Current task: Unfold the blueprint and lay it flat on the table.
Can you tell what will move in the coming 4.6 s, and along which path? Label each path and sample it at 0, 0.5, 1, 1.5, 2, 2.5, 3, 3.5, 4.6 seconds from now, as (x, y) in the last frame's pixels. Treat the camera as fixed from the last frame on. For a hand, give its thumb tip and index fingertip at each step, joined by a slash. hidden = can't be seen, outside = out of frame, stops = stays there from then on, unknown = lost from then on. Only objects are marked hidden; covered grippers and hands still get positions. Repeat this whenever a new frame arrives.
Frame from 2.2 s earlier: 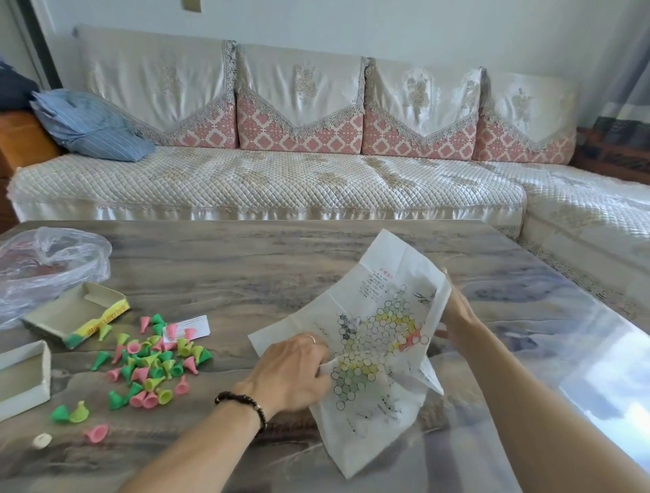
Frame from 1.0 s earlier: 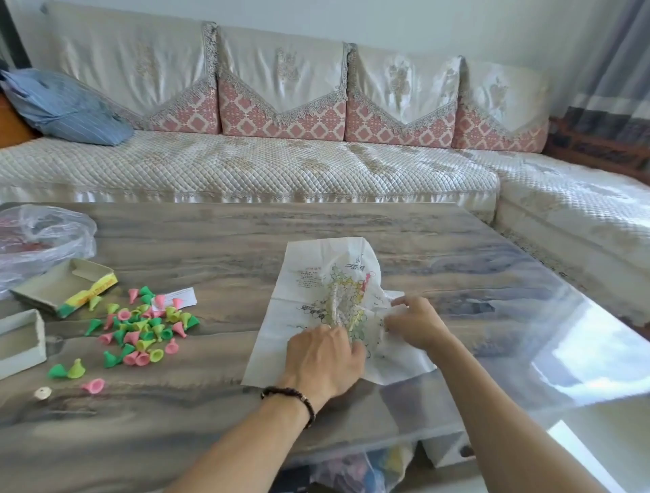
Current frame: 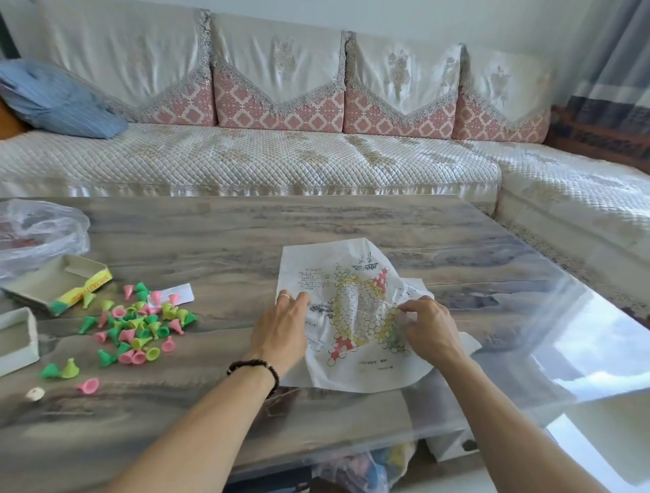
paper Chinese checkers sheet (blueprint): (357, 315) (342, 325) (341, 332) (343, 333) (342, 332) stops
left hand: (282, 322)/(306, 302) (272, 317)/(276, 316) (327, 320)/(318, 298) (330, 335)/(314, 300) (358, 333)/(340, 294) (333, 302)/(312, 276) (317, 295)/(311, 271) (323, 328)/(320, 299) (319, 321)/(310, 296)
right hand: (406, 316)/(398, 307) (421, 327)/(410, 315) (373, 308)/(381, 288) (391, 302)/(404, 291) (402, 271)/(389, 263) (340, 279)/(344, 259) (328, 270)/(329, 255) (339, 322)/(344, 298) (401, 293)/(415, 294)

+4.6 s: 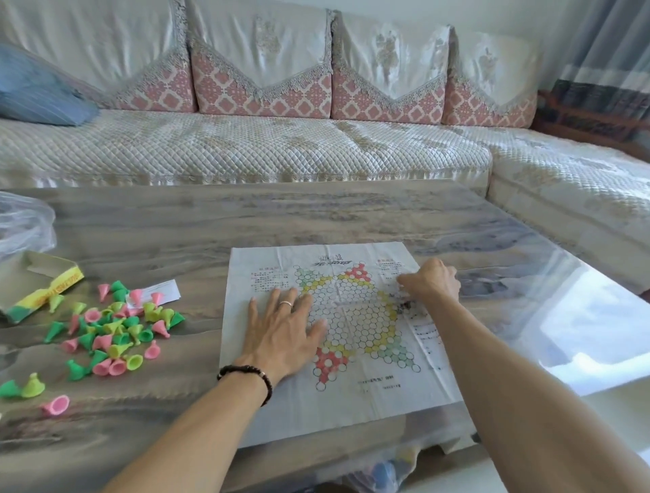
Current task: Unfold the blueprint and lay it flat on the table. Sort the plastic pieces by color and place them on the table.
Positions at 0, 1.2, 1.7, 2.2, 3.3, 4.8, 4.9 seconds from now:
paper Chinese checkers sheet (blueprint): (345, 320) (357, 300) (358, 294) stops
pink plastic cone piece: (56, 406) (56, 406) (56, 406) (56, 406) (51, 406) (112, 432) (111, 441)
left hand: (323, 315)/(310, 288) (357, 309)/(330, 271) (335, 358)/(316, 309) (217, 394)/(206, 336) (65, 403)/(63, 398) (119, 439)/(127, 413) (104, 422)/(117, 386)
right hand: (406, 281)/(422, 282) (384, 278)/(396, 259) (367, 323)/(377, 294) (241, 353)/(255, 313) (104, 364)/(103, 367) (110, 451)/(111, 411) (117, 423)/(128, 383)

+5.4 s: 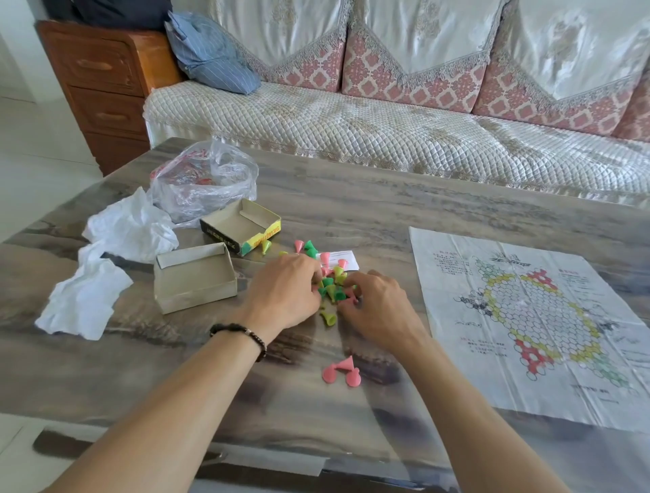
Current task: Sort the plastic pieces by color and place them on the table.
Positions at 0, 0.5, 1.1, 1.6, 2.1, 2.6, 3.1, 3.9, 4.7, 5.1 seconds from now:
pink plastic cone piece: hidden (315, 271) (328, 296) (331, 359) (327, 348) stops
pink plastic cone piece: (348, 297) (355, 302) (356, 329) (359, 358) (367, 367) stops
pink plastic cone piece: hidden hidden hidden hidden hidden hidden hidden hidden (286, 274) (301, 262)
pink plastic cone piece: hidden hidden hidden hidden hidden hidden hidden (333, 256) (367, 273) (391, 340)
left hand: (315, 285)/(321, 277) (316, 284)/(316, 283) (322, 303)/(329, 301) (326, 352)/(338, 355) (308, 331)/(333, 302) (309, 303)/(316, 296) (275, 270)/(287, 248) (265, 266)/(286, 248) (288, 271)/(294, 269) (301, 265)/(305, 265)
right hand: (346, 297)/(344, 286) (355, 302)/(347, 298) (361, 334)/(348, 326) (361, 368)/(344, 349) (379, 355)/(351, 335) (357, 316)/(333, 326) (340, 257)/(324, 243) (338, 258)/(330, 259) (361, 263)/(358, 263) (386, 326)/(381, 326)

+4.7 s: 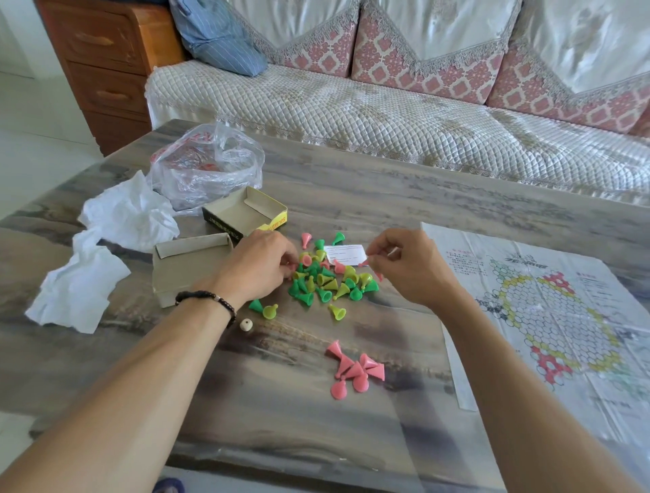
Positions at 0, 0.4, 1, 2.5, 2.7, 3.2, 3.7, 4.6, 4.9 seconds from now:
pink plastic cone piece: (291, 268) (310, 258) (391, 367) (376, 396) stops
pink plastic cone piece: (378, 271) (402, 343) (414, 377) (410, 388) stops
pink plastic cone piece: (306, 239) (306, 239) (306, 239) (306, 239) (302, 234) (309, 234) (370, 294) (379, 362) (364, 363)
pink plastic cone piece: hidden hidden hidden hidden hidden (343, 252) (381, 272) (417, 370) (402, 360)
left hand: (294, 266)/(300, 264) (309, 260)/(313, 261) (390, 365)/(396, 361) (312, 249)/(309, 250) (312, 234)/(316, 216) (310, 235)/(311, 238) (370, 298)/(372, 295) (386, 343)/(407, 348) (374, 325)/(386, 314)
right hand: (372, 259)/(369, 260) (397, 329)/(392, 328) (419, 360)/(415, 368) (330, 262)/(320, 259) (337, 256)/(326, 253) (342, 243)/(340, 242) (381, 275)/(382, 275) (442, 363)/(411, 366) (425, 337)/(403, 338)

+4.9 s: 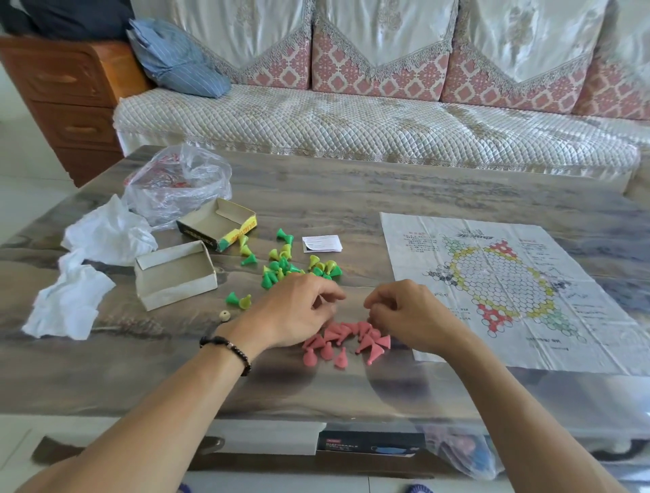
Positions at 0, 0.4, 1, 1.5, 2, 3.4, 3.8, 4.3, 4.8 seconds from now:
green plastic cone piece: hidden hidden (279, 277) (269, 264) (154, 339) (143, 339) stops
green plastic cone piece: hidden hidden (277, 278) (276, 270) (136, 334) hidden hidden hidden (172, 321)
green plastic cone piece: (233, 299) (233, 299) (233, 299) (233, 299) hidden hidden (272, 268) (276, 267) (226, 269)
green plastic cone piece: hidden hidden hidden hidden (331, 272) (331, 272) (332, 273) (327, 273) (263, 275)
left hand: (336, 301)/(347, 291) (246, 269)/(264, 260) (275, 279)/(283, 268) (265, 269)/(263, 264) (145, 347)/(141, 344) (262, 291)/(265, 280) (271, 275)/(293, 244) (277, 271)/(287, 267) (231, 279)/(237, 268)
right hand: (381, 305)/(363, 310) (293, 284)/(285, 273) (289, 283)/(279, 277) (290, 274)/(280, 267) (175, 325)/(168, 319) (343, 266)/(340, 257) (324, 280)/(326, 272) (325, 275)/(321, 272) (274, 277)/(266, 275)

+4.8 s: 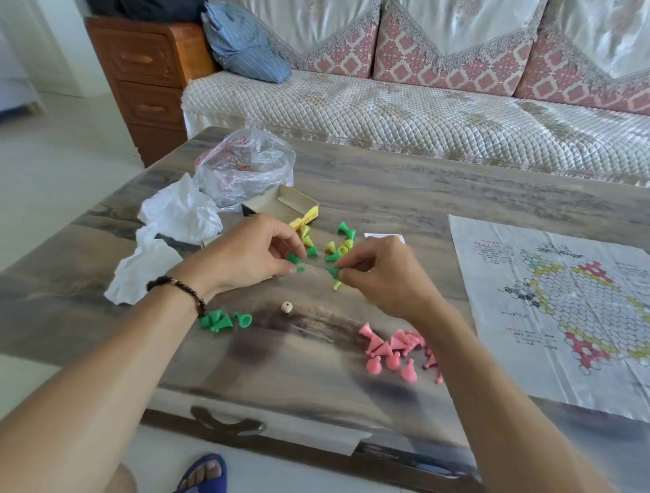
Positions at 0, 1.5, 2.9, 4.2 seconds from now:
green plastic cone piece: hidden (338, 256) (307, 267) (258, 302)
green plastic cone piece: hidden (372, 260) (353, 261) (292, 338)
left hand: (296, 271)/(305, 260) (337, 260)/(350, 245) (310, 270)/(316, 265) (246, 308)/(264, 291)
right hand: (341, 274)/(334, 271) (388, 261)/(370, 255) (360, 257)/(348, 254) (284, 295)/(268, 288)

